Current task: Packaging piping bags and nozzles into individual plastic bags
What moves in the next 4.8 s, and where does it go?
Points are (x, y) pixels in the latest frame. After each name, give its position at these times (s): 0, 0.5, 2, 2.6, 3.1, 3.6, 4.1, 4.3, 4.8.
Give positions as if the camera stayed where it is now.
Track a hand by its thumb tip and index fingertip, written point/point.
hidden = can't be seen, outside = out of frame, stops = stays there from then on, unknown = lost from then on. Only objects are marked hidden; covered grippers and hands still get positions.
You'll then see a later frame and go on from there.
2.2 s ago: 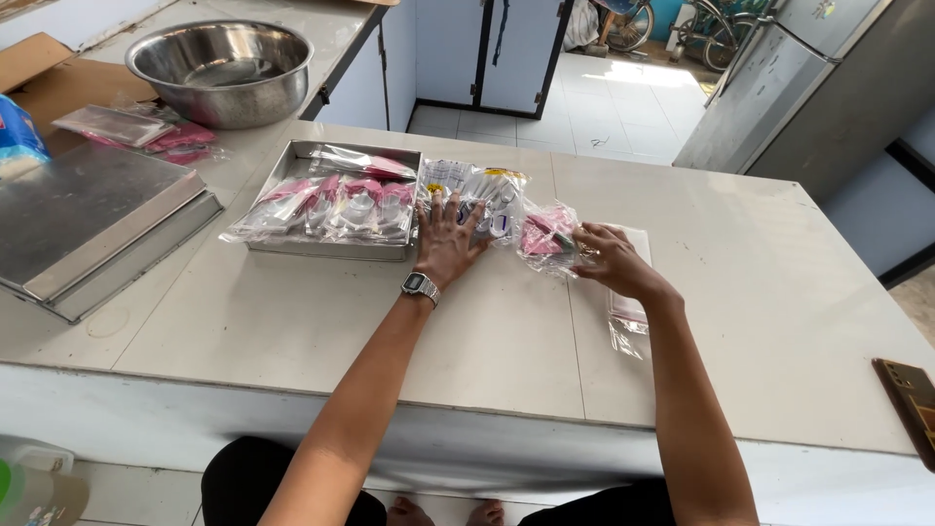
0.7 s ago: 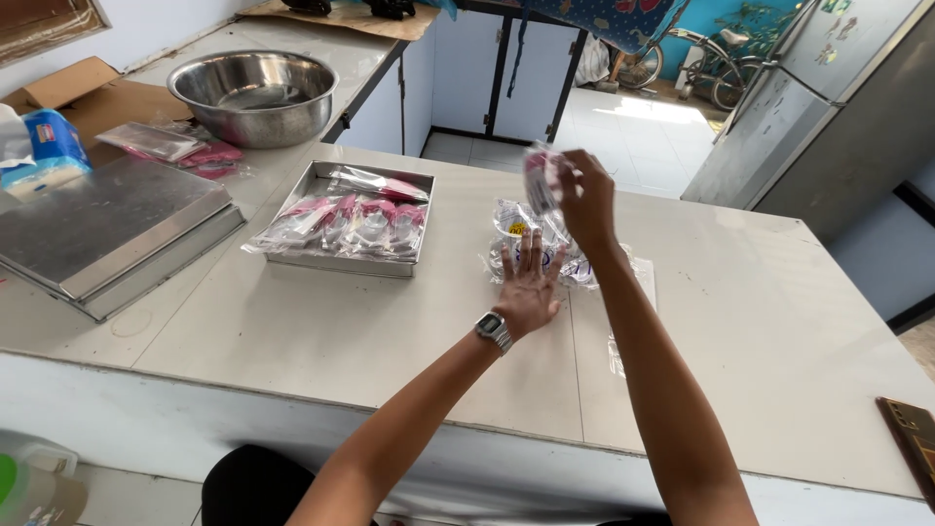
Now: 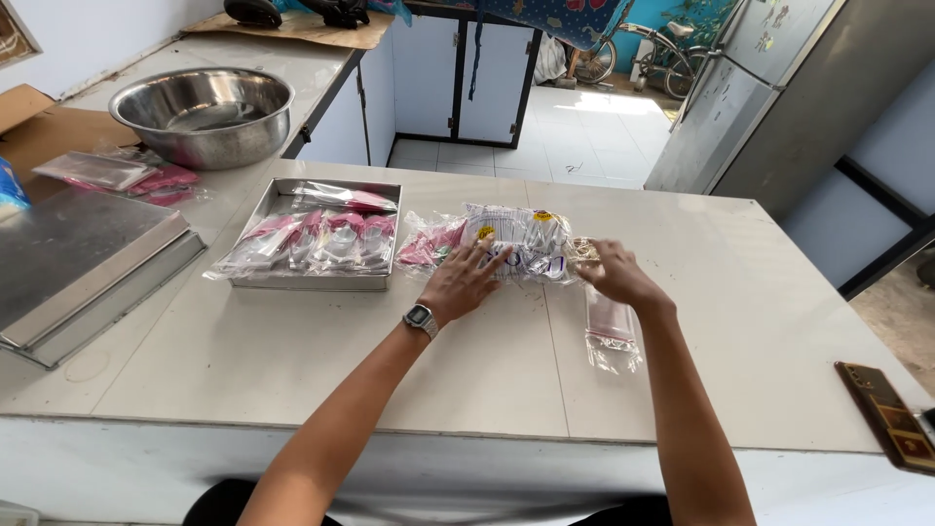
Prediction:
left hand: (502, 283)/(511, 250) (497, 277)/(497, 236) (461, 297)/(456, 288) stops
right hand: (578, 276)/(588, 244) (578, 265)/(606, 245) (609, 344)/(597, 341) (622, 330)/(612, 321) (611, 331)/(612, 328) (614, 326)/(614, 326) (605, 331)/(603, 326) (607, 329)/(607, 327) (611, 328)/(611, 329)

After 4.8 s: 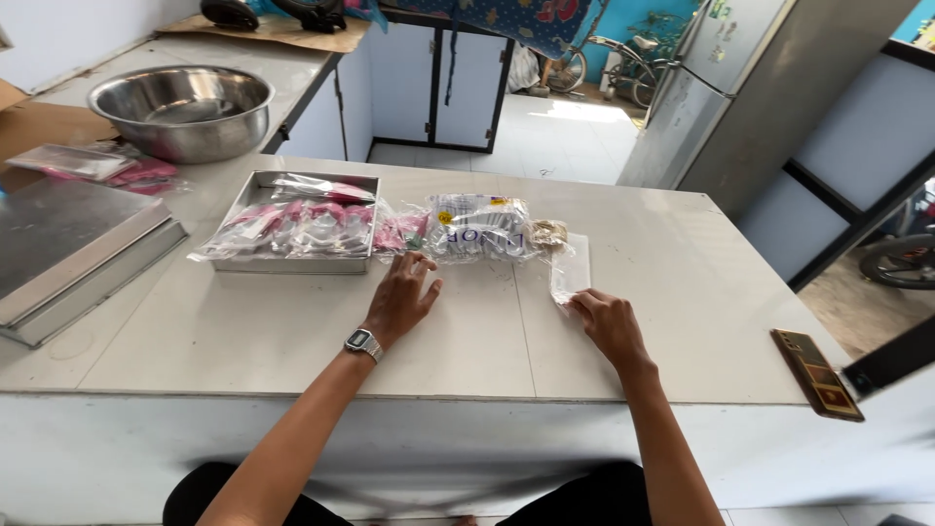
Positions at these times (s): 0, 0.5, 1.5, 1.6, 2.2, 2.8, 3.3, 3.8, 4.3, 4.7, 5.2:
single clear plastic bag: hidden hidden (568, 300) (568, 300) (547, 309) (416, 291) (416, 298) (414, 297) (414, 300) (412, 302) (404, 311)
left hand: (438, 283)/(433, 272) (524, 305)/(526, 291) (564, 310)/(558, 293) (565, 311)/(559, 293) (540, 267)/(547, 279) (430, 286)/(434, 282) (432, 280)/(437, 277) (431, 280)/(436, 276) (431, 277)/(435, 275) (431, 283)/(432, 278) (425, 293)/(426, 291)
right hand: (573, 304)/(573, 305) (571, 305)/(574, 306) (567, 315)/(565, 313) (568, 315)/(568, 313) (555, 281)/(554, 273) (444, 258)/(436, 248) (441, 268)/(450, 270) (455, 260)/(451, 254) (449, 267)/(450, 263) (447, 266)/(449, 265) (430, 255)/(411, 249)

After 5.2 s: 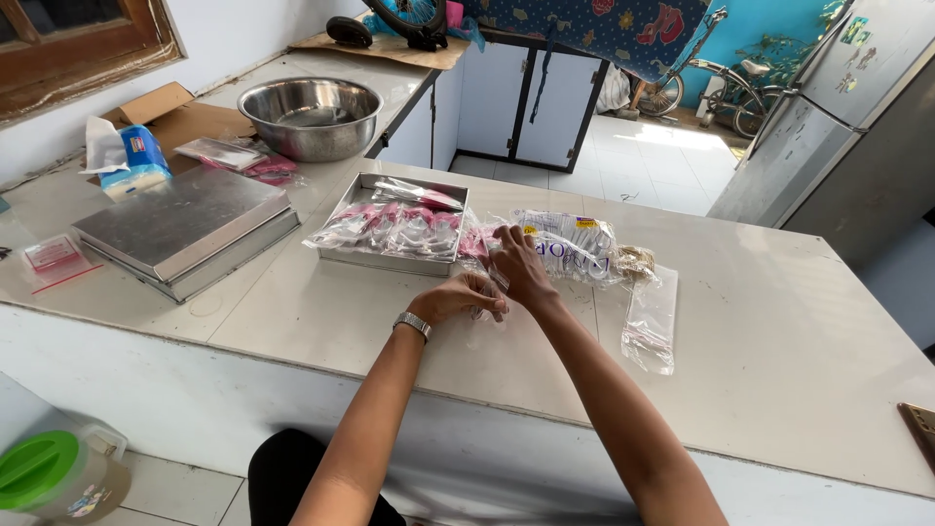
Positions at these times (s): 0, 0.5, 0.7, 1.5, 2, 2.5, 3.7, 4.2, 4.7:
pink folded cone with green tip: hidden hidden hidden hidden hidden (526, 235) (534, 260) (521, 268) (515, 282)
left hand: (506, 304)/(507, 302) (510, 306)/(508, 307) (511, 306)/(509, 307) (510, 308)/(508, 307) (506, 280)/(500, 279) (502, 275)/(500, 273) (521, 296)/(521, 295) stops
right hand: (510, 268)/(493, 259) (484, 263)/(483, 258) (489, 265)/(487, 259) (506, 227)/(507, 228) (499, 242)/(504, 244) (540, 241)/(548, 222) (539, 265)/(545, 261) (528, 274)/(532, 268) (517, 294)/(522, 292)

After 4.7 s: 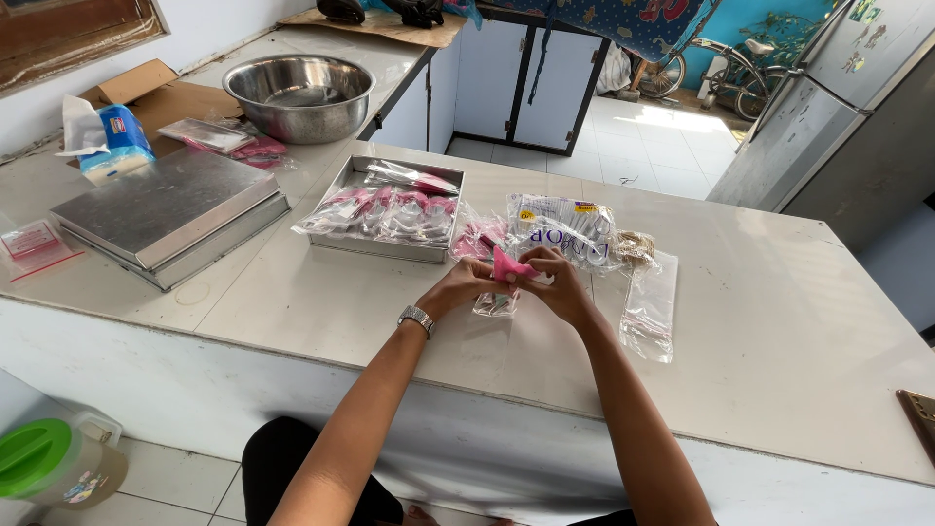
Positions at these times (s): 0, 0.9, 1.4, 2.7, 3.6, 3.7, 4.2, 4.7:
pink folded cone with green tip: (508, 267) (516, 268) (511, 288) (498, 270) (503, 279) (506, 281) (509, 289) (507, 291)
white plastic spoon: hidden hidden hidden hidden (600, 246) (590, 242) (566, 246) (564, 260)
left hand: (517, 289)/(515, 285) (507, 282)/(517, 280) (512, 293)/(514, 289) (497, 267)/(499, 260) (505, 284)/(507, 269) (506, 285)/(508, 271) (509, 296)/(512, 280) (508, 297)/(511, 282)
right hand: (511, 280)/(516, 278) (515, 288)/(510, 281) (515, 281)/(519, 290) (521, 268)/(524, 269) (643, 229)/(632, 234) (632, 225)/(625, 226) (597, 228)/(595, 229) (593, 234)/(593, 236)

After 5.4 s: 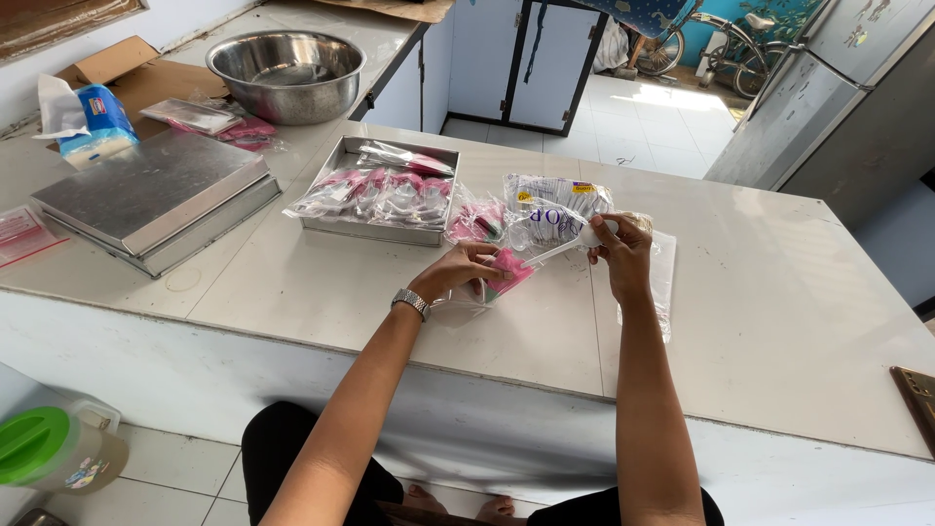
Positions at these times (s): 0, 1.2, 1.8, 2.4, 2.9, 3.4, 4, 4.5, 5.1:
pink folded cone with green tip: (507, 272) (503, 274) (498, 279) (497, 281) (498, 284) (494, 292) (472, 301) stops
white plastic spoon: (565, 245) (560, 252) (551, 256) (544, 254) (527, 265) (514, 269) (498, 276) stops
left hand: (507, 281)/(510, 265) (508, 281)/(511, 266) (516, 281)/(521, 264) (515, 279)/(520, 262) (519, 278)/(524, 263) (517, 276)/(522, 262) (512, 268)/(513, 261) (508, 262)/(506, 253) (508, 260)/(507, 252)
right hand: (597, 215)/(593, 220) (590, 219)/(585, 222) (570, 225)/(568, 228) (567, 222)/(563, 227) (546, 234)/(543, 234) (537, 242)/(538, 235) (523, 249)/(519, 252) (642, 245)/(635, 245) (625, 237)/(626, 243)

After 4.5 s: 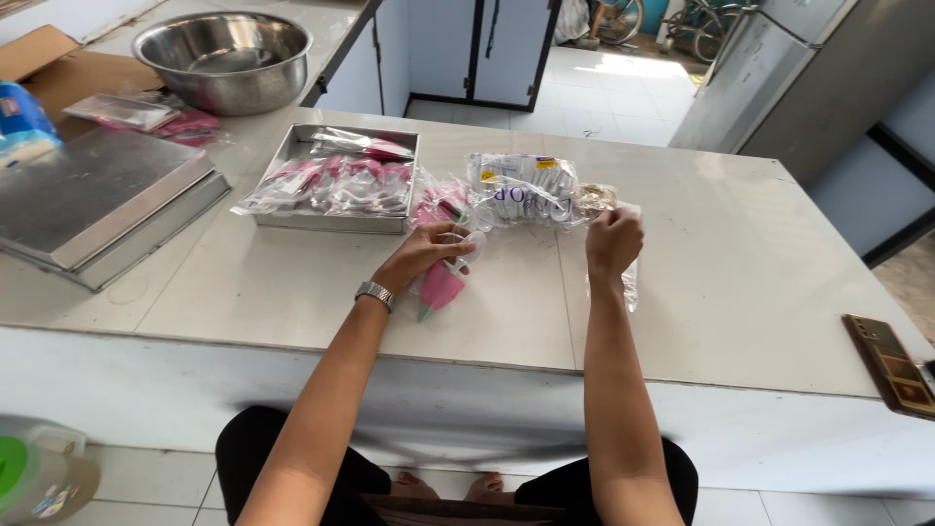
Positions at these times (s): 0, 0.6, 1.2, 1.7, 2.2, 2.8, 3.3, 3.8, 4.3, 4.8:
right hand: (608, 217)/(602, 218) (591, 210)/(592, 217) (574, 194)/(583, 221) (568, 194)/(580, 223) (570, 197)/(580, 212) (571, 195)/(580, 222) (570, 194)/(581, 222) (572, 207)/(584, 230) (589, 229)/(588, 226) (629, 211)/(625, 212)

